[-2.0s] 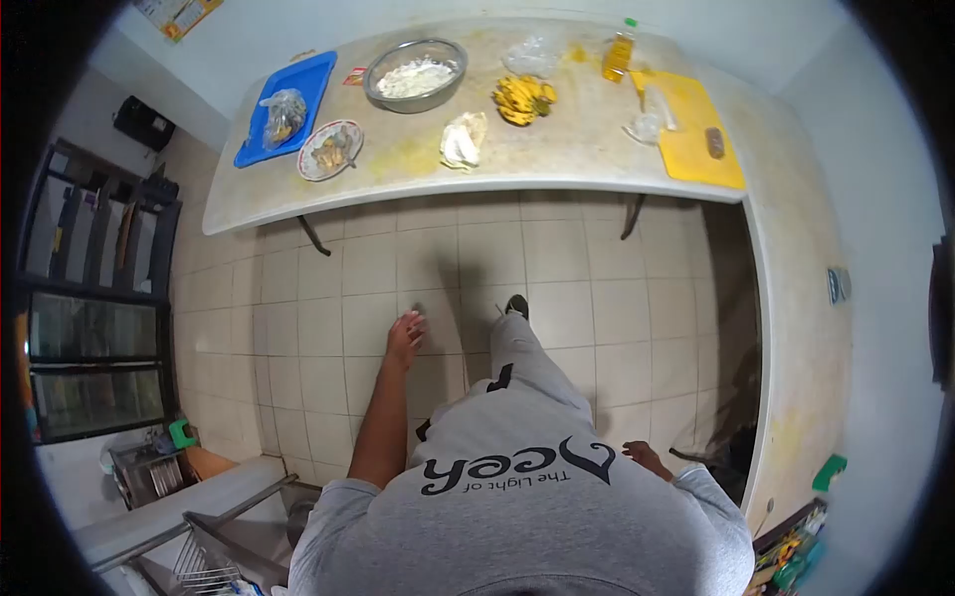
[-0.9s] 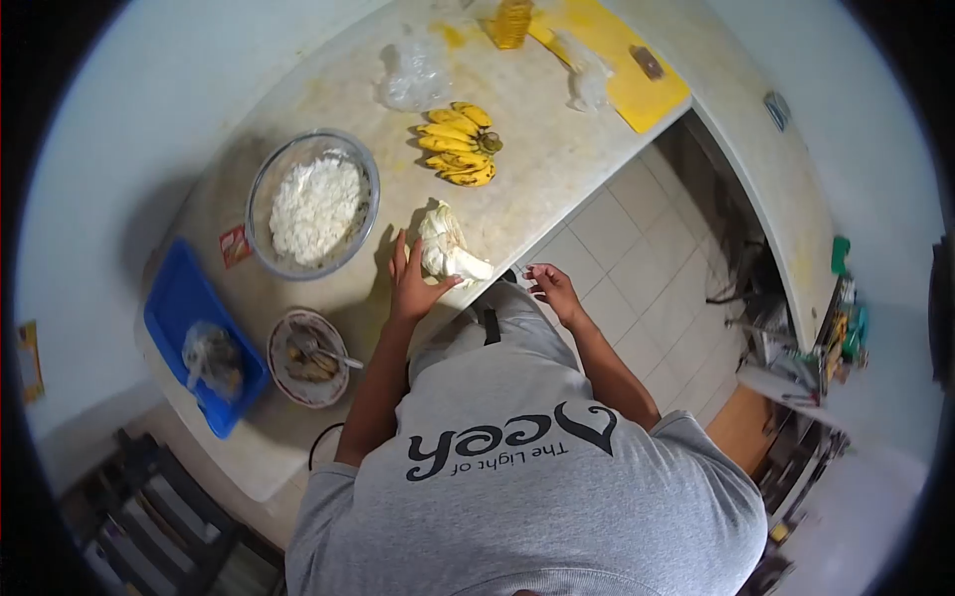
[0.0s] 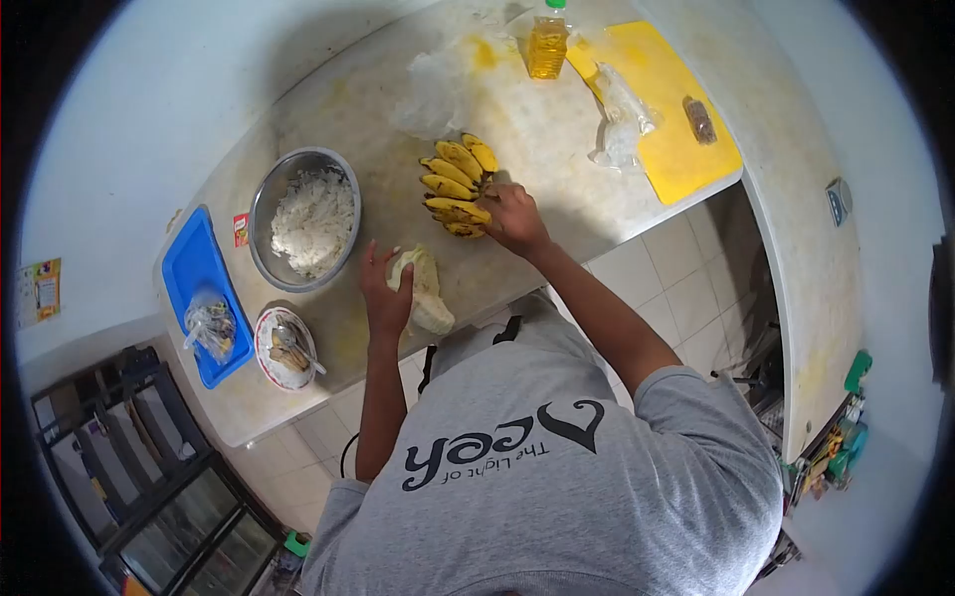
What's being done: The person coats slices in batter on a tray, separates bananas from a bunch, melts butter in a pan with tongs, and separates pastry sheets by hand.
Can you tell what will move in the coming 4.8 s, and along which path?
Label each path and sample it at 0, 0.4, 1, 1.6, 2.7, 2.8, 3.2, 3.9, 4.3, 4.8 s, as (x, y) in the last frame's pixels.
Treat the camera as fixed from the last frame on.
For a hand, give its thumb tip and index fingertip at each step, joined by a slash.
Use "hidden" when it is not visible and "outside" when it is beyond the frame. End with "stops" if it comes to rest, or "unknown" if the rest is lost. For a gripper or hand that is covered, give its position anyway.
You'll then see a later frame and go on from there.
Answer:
bunch of yellow bananas: (460, 185) (456, 185) (501, 194) (518, 203) (512, 172) (506, 168) (500, 149) (498, 181) (487, 168) (497, 189)
left hand: (412, 268)/(395, 251) (440, 202)/(425, 211) (488, 201)/(474, 191) (508, 218)/(495, 199) (484, 185)/(497, 180) (485, 179)/(506, 173) (486, 166)/(518, 165) (544, 268)/(523, 219) (543, 246)/(515, 218) (513, 241)/(511, 273)
right hand: (485, 229)/(478, 203) (471, 196)/(489, 170) (504, 209)/(518, 210) (522, 214)/(519, 227) (537, 184)/(547, 181) (536, 178)/(548, 172) (540, 154)/(549, 155) (526, 174)/(536, 177) (521, 161)/(529, 167) (536, 190)/(544, 186)

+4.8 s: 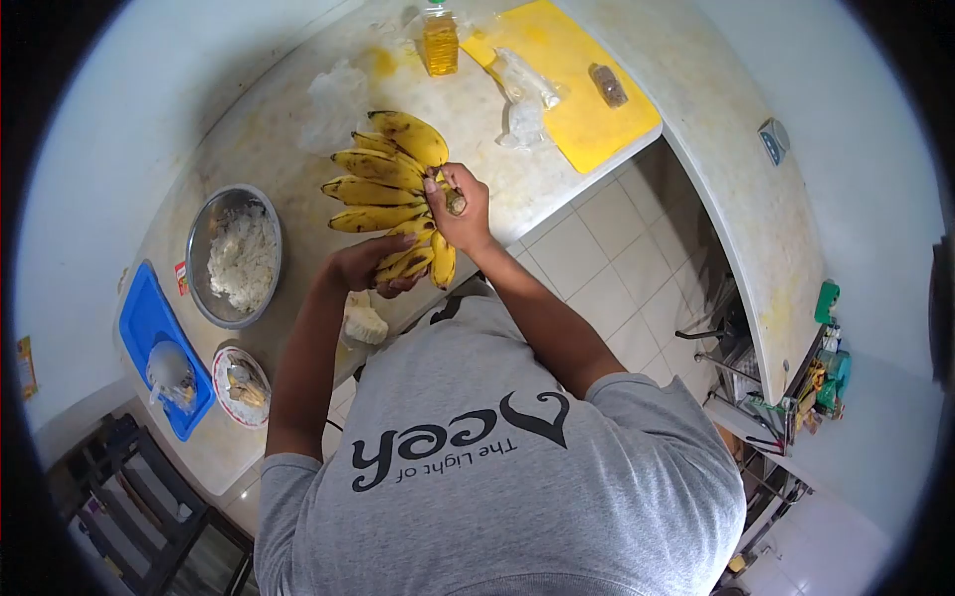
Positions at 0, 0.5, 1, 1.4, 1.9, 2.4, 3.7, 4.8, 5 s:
bunch of yellow bananas: (395, 191) (423, 183) (443, 175) (478, 123) (464, 143) (436, 164) (465, 157) (445, 155) (525, 108)
small yellow banana: hidden hidden hidden hidden hidden (463, 196) (416, 223) stops
small yellow banana with dark patches: hidden hidden hidden hidden hidden hidden hidden (471, 220) (414, 248)
left hand: (412, 238)/(418, 270) (430, 268)/(421, 226) (463, 250)/(455, 227) (416, 221)/(408, 208) (476, 187)/(461, 165) (482, 206)/(455, 208) (474, 225)/(465, 198) (484, 235)/(477, 245) (438, 255)/(430, 266)
right hand: (427, 182)/(435, 177) (448, 173)/(460, 170) (469, 158)/(477, 160) (506, 110)/(514, 115) (487, 133)/(496, 141) (466, 156)/(471, 161) (496, 145)/(498, 158) (485, 143)/(481, 150) (550, 110)/(544, 118)

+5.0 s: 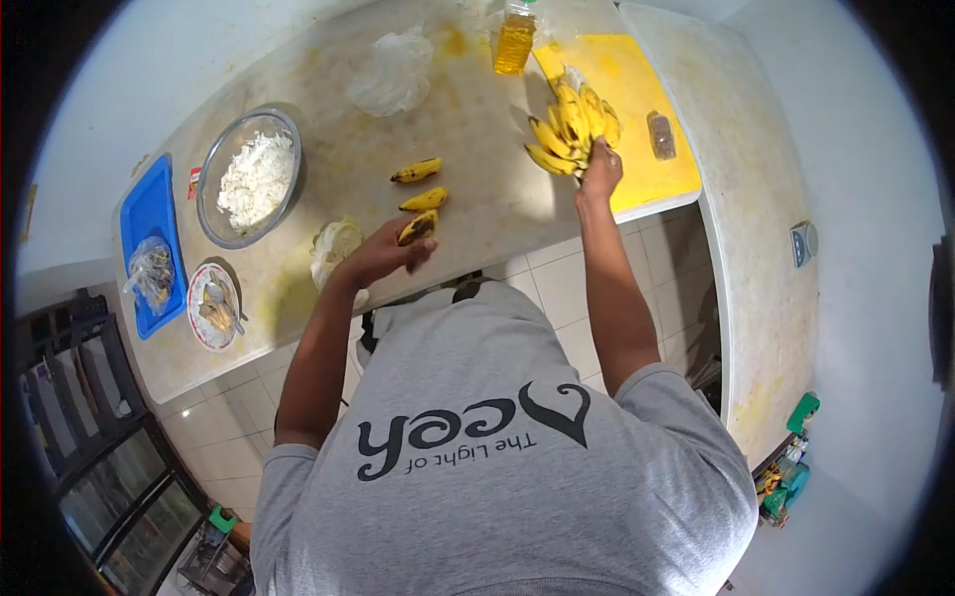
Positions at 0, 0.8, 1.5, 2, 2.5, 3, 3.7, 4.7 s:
bunch of yellow bananas: (573, 130) (515, 174) (514, 209) (474, 200) (574, 160) (550, 184) (502, 185) (484, 164)
small yellow banana with dark patches: (418, 226) (413, 186) stops
small yellow banana: hidden hidden (493, 212) (497, 234) (350, 233) (442, 222) (433, 218) (433, 218)
small yellow banana: hidden hidden hidden hidden (579, 208) (553, 228) (516, 235) (481, 264)
left hand: (438, 240)/(428, 249) (476, 193)/(474, 174) (515, 255)/(505, 232) (512, 243)/(491, 240) (349, 215)/(375, 215) (431, 229)/(438, 207) (512, 235)/(510, 225) (481, 248)/(474, 284)
right hand: (596, 140)/(588, 145) (549, 172)/(543, 180) (537, 207)/(547, 210) (505, 201)/(513, 198) (605, 157)/(609, 161) (582, 175)/(585, 180) (542, 181)/(539, 186) (534, 160)/(529, 163)

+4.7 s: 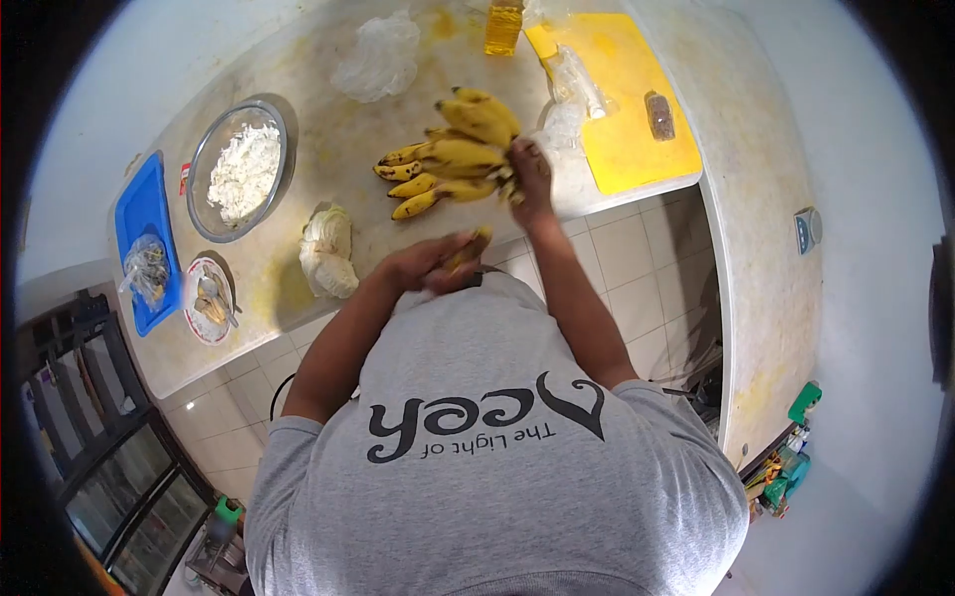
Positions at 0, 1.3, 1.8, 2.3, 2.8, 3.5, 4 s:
bunch of yellow bananas: (470, 146) (499, 134) stops
small yellow banana: (412, 186) (425, 169) hidden hidden hidden hidden hidden
small yellow banana with dark patches: (397, 171) (413, 157) hidden hidden hidden hidden hidden
small yellow banana: (467, 250) (428, 205) hidden hidden hidden hidden hidden
handful of loose bananas: hidden (415, 179) (419, 194) (422, 197) (429, 211) (511, 338) (642, 478)
left hand: (467, 233)/(461, 270) (419, 223)/(423, 151) (419, 223)/(420, 157) (428, 189)/(421, 169) (427, 208)/(434, 196) (519, 340)/(519, 326) (649, 477)/(647, 467)
right hand: (521, 141)/(517, 144) (509, 211)/(522, 203) (444, 215)/(433, 220) (443, 209)/(429, 208) (443, 205)/(436, 203) (527, 343)/(520, 327) (651, 485)/(647, 468)

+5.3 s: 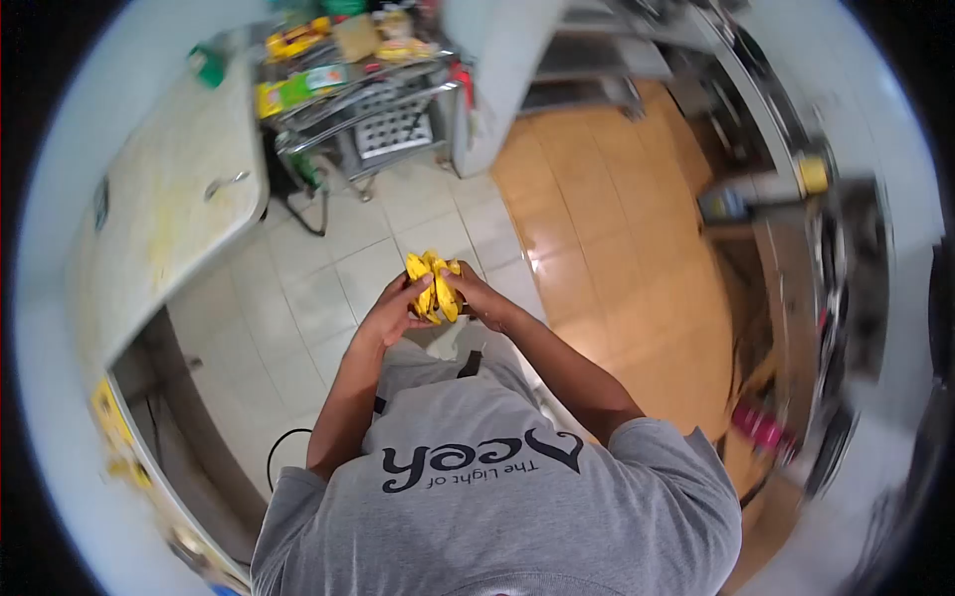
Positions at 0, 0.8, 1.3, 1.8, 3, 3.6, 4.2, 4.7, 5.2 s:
handful of loose bananas: (434, 288) (456, 285) (558, 315) (638, 475) (446, 565) (453, 566) (453, 566) (453, 566) hidden
left hand: (426, 277)/(431, 272) (452, 288)/(447, 278) (566, 321)/(544, 319) (656, 478)/(627, 479) (464, 564)/(434, 574) outside (635, 572)/(630, 568) (697, 461)/(690, 454) (724, 339)/(716, 338)
right hand: (444, 271)/(440, 268) (467, 284)/(456, 273) (567, 314)/(542, 311) (653, 462)/(617, 477) (455, 552)/(434, 571) (550, 583)/(532, 588) (685, 502)/(659, 515) (760, 410)/(744, 428) (813, 325)/(806, 320)

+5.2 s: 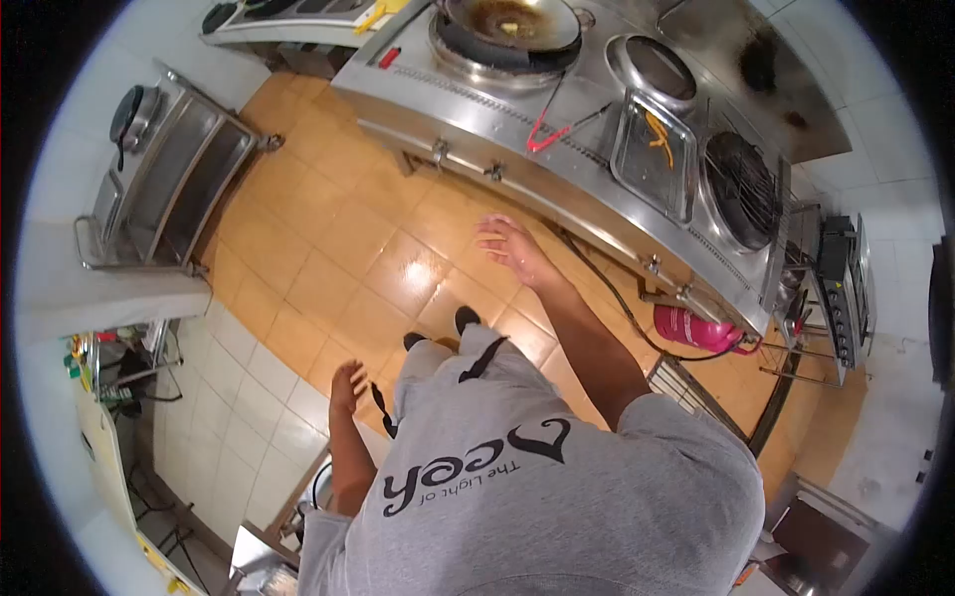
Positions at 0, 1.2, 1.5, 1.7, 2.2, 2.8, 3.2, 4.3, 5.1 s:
red-handled metal tongs: (558, 122) (522, 48) (520, 26) (524, 22) (535, 15) (532, 18) (530, 21) (532, 24) (519, 33)
pat of butter: (509, 27) (509, 27) (508, 25) (507, 25) (511, 17) (507, 23) (504, 21) (521, 26) (567, 39)
left hand: (348, 363)/(353, 361) (331, 141)/(338, 147) (314, 159)/(322, 163) (321, 164)/(329, 167) (332, 153)/(338, 155) (326, 167)/(335, 168) (331, 156)/(339, 158) (324, 181)/(331, 183) (462, 201)/(458, 212)
right hand: (489, 220)/(480, 220) (517, 44)/(516, 48) (515, 25)/(511, 34) (521, 22)/(515, 31) (532, 16)/(526, 22) (533, 17)/(526, 25) (528, 23)/(521, 31) (529, 29)/(529, 35) (517, 68)/(525, 59)

